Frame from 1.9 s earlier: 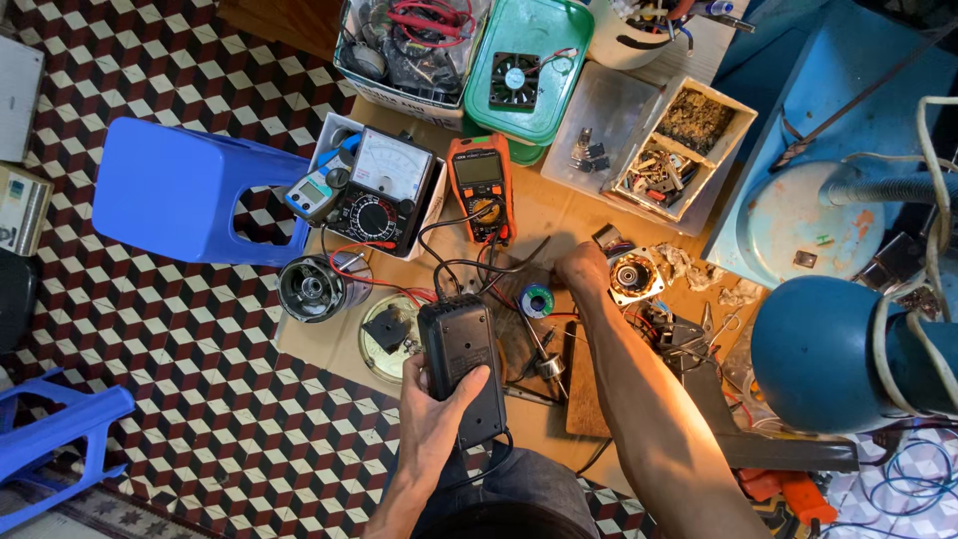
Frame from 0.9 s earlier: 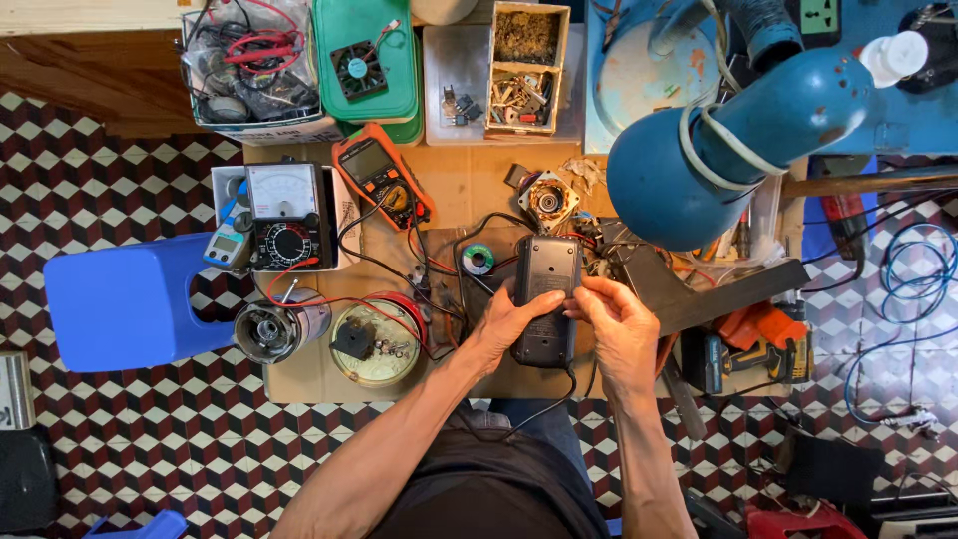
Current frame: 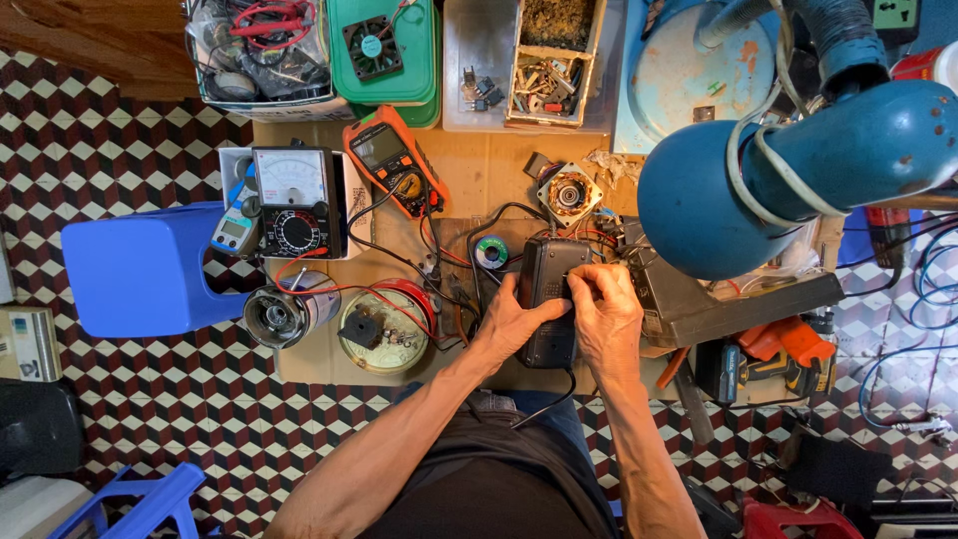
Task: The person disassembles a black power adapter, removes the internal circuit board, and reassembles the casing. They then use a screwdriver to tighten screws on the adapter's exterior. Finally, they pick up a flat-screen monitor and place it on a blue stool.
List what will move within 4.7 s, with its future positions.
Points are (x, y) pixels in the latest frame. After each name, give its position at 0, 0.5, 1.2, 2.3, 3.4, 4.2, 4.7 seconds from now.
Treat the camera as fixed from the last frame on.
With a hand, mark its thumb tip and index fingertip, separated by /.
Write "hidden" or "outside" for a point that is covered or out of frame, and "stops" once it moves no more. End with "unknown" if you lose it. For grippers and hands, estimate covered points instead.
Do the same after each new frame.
black power adapter: (551, 302) (520, 305) (441, 285) (508, 271) (520, 329) (563, 360) (550, 357)
left hand: (561, 305)/(535, 282) (528, 308)/(512, 288) (441, 285)/(436, 268) (511, 268)/(510, 254) (527, 332)/(533, 333) (573, 361)/(558, 334) (555, 363)/(546, 335)
right hand: (572, 279)/(576, 274) (526, 282)/(529, 269) (521, 205)/(516, 205) (545, 324)/(547, 312) (541, 409)/(545, 390) (597, 356)/(586, 335) (613, 360)/(607, 323)

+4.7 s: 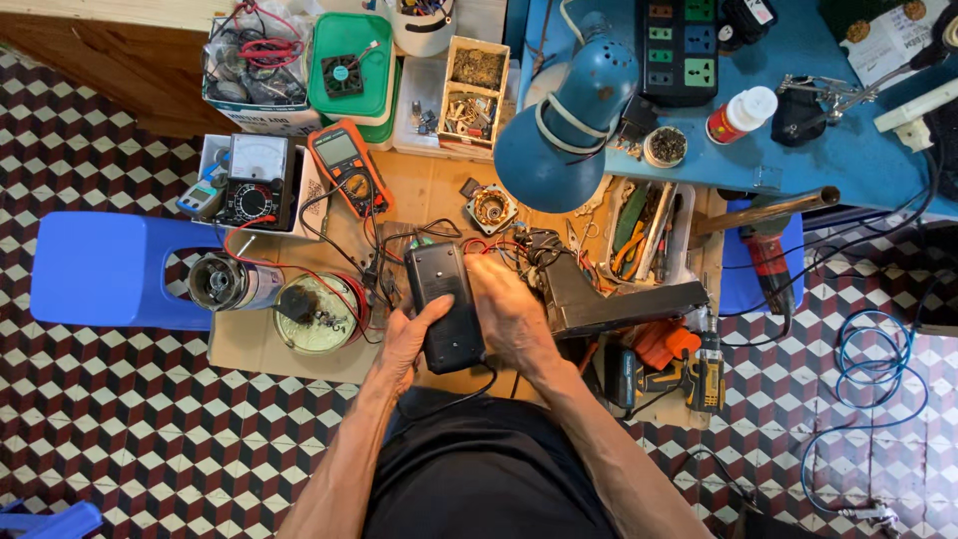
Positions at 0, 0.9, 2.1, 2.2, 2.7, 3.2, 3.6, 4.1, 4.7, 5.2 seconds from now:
black power adapter: (445, 307) (389, 309) (347, 292) (335, 279) (302, 259) (286, 260) (315, 249) (415, 268) (448, 273) (466, 281)
black metal chassis with bracket: (617, 302) (662, 266) (642, 266) stops
left hand: (444, 304)/(447, 295) (384, 301)/(393, 296) (342, 289)/(353, 281) (331, 273)/(341, 265) (296, 254)/(310, 249) (279, 255)/(295, 250) (310, 245)/(325, 241) (413, 264)/(423, 261) (450, 265)/(449, 259) (468, 271)/(461, 264)
right hand: (487, 297)/(481, 261) (552, 285)/(581, 243) (513, 345)/(517, 342) (502, 352)/(505, 351) (431, 308)/(451, 297) (426, 298)/(444, 281) (486, 362)/(499, 353) (637, 413)/(640, 410) (734, 292)/(734, 282) (670, 305)/(665, 307)

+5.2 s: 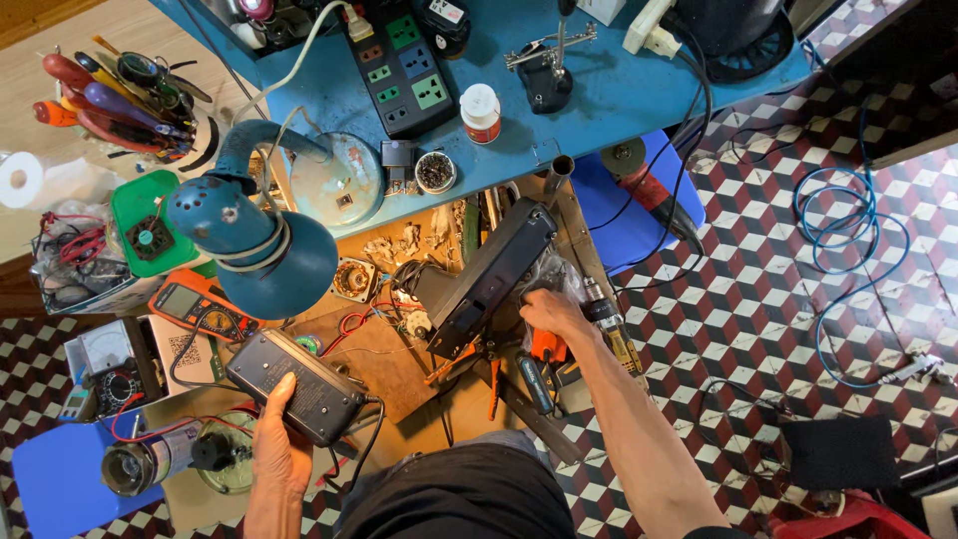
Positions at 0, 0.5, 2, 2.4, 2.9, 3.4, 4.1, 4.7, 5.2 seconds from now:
black power adapter: (296, 386) (281, 385) (194, 373) (201, 363) (198, 368) (213, 375) (271, 408) (265, 430) (281, 400)
black metal chassis with bracket: (485, 281) (485, 281) (485, 281) (485, 281) (485, 281) (485, 281) (477, 282) (465, 291) (423, 349)
left hand: (286, 380)/(291, 370) (269, 382)/(288, 371) (170, 370)/(209, 355) (178, 359)/(214, 350) (176, 363)/(210, 351) (196, 376)/(224, 363) (262, 407)/(270, 388) (255, 429)/(261, 408) (271, 399)/(281, 381)
right hand: (517, 307)/(523, 307) (541, 306)/(537, 297) (154, 185)/(171, 167) (163, 172)/(181, 146) (146, 219)/(158, 180) (278, 374)/(286, 354) (513, 239)/(557, 235) (497, 228)/(528, 235) (488, 329)/(517, 327)

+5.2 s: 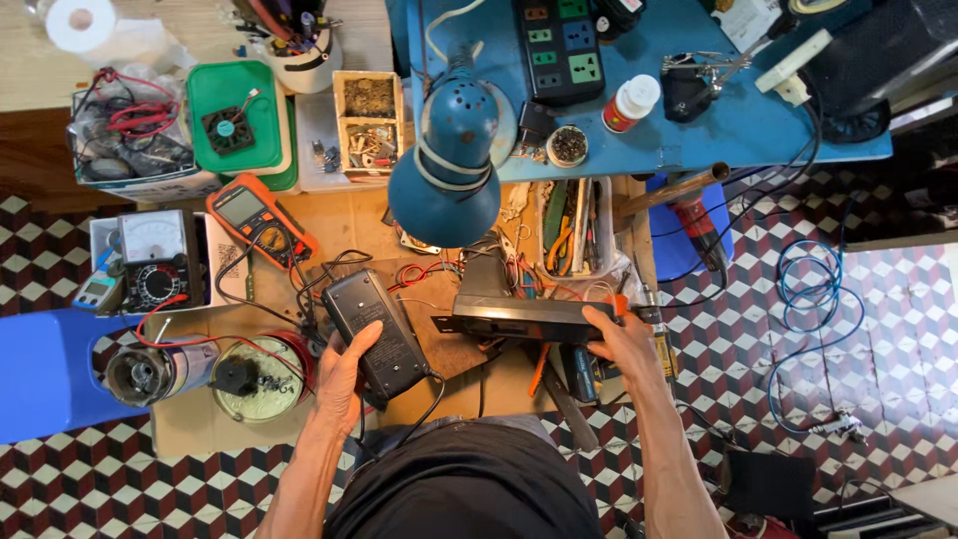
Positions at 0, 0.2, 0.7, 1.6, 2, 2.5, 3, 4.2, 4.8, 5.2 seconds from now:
black power adapter: (374, 334) (379, 335) (390, 364) (412, 354) (403, 350) (407, 342) (412, 351) stops
clear-handled screwdriver with red cap: hidden hidden hidden (624, 209) (626, 202) (625, 239) (447, 316) (427, 328) (411, 325) (409, 326)
left hand: (372, 330)/(370, 315) (378, 329)/(374, 314) (390, 360)/(375, 343) (413, 348)/(401, 334) (404, 346)/(393, 333) (408, 340)/(405, 325) (411, 345)/(409, 334) (406, 345)/(396, 336) stops
right hand: (589, 309)/(599, 314) (591, 322)/(607, 333) (596, 230)/(600, 233) (608, 242)/(612, 250) (593, 241)/(592, 237) (609, 227)/(599, 233) (438, 319)/(447, 305) (431, 335)/(428, 325) (409, 327)/(411, 319) (408, 330)/(409, 320)

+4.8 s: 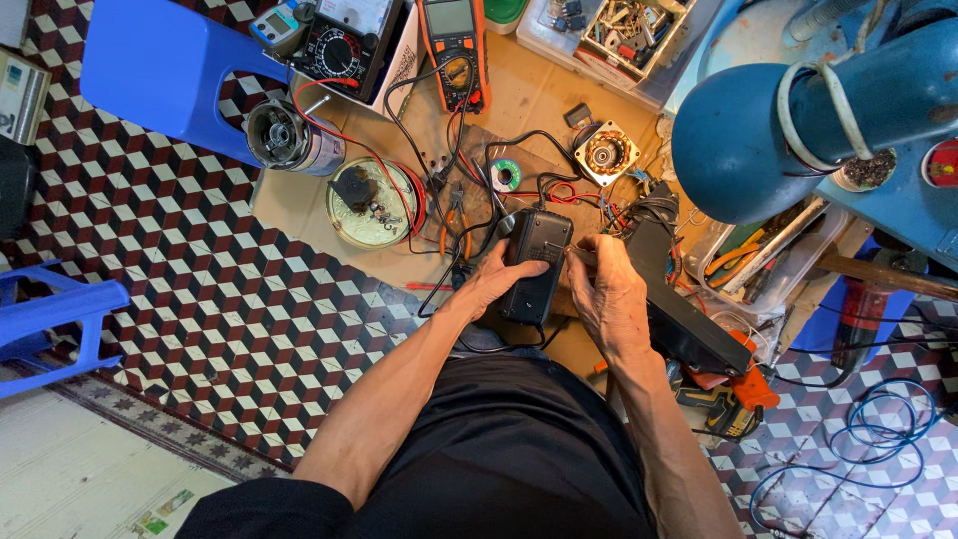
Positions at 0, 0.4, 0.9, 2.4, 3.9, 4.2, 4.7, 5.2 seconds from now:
clear-handled screwdriver with red cap: (581, 255) (579, 255) (574, 251) (579, 253) (584, 258) (575, 257) (572, 254) (579, 299)
left hand: (546, 266)/(524, 241) (545, 265)/(523, 241) (548, 266)/(523, 241) (548, 267)/(525, 245) (556, 268)/(529, 248) (557, 271)/(542, 244) stops
right hand: (576, 256)/(585, 250) (574, 257)/(582, 249) (572, 242)/(585, 238) (583, 244)/(594, 241) (589, 242)/(603, 248) (577, 248)/(589, 249) (566, 254)/(576, 257) (575, 302)/(588, 301)

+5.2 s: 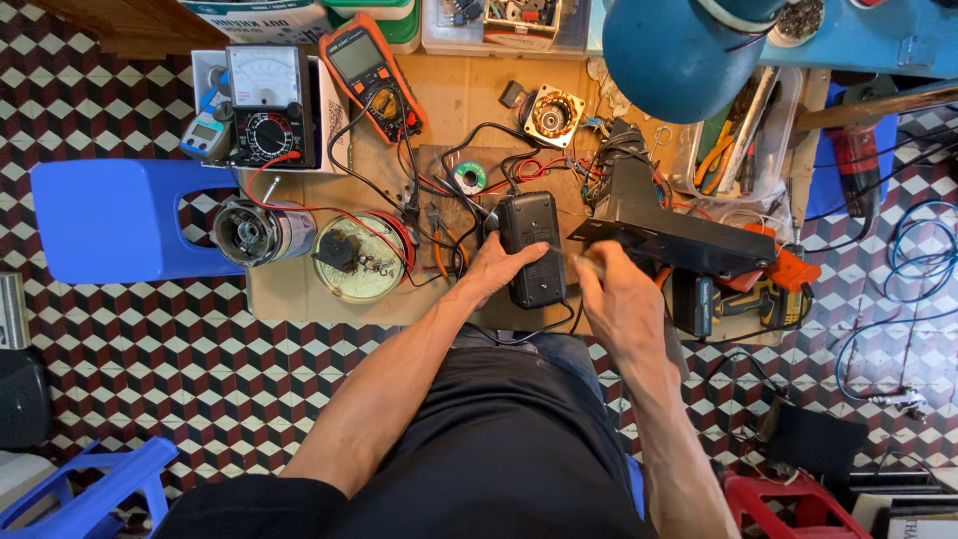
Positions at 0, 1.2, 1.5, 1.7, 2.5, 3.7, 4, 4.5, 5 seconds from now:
clear-handled screwdriver with red cap: (584, 260) (584, 317) (571, 306) (571, 307) (569, 301) stops
left hand: (553, 242)/(530, 228) (564, 244)/(544, 233) (562, 243)/(549, 238) stops
right hand: (582, 264)/(593, 258) (582, 316)/(592, 312) (572, 316)/(575, 309) (570, 314)/(574, 306) (572, 306)/(577, 296) (565, 298)/(575, 281) (568, 297)/(578, 280) (562, 296)/(585, 275) (576, 290)/(589, 294)

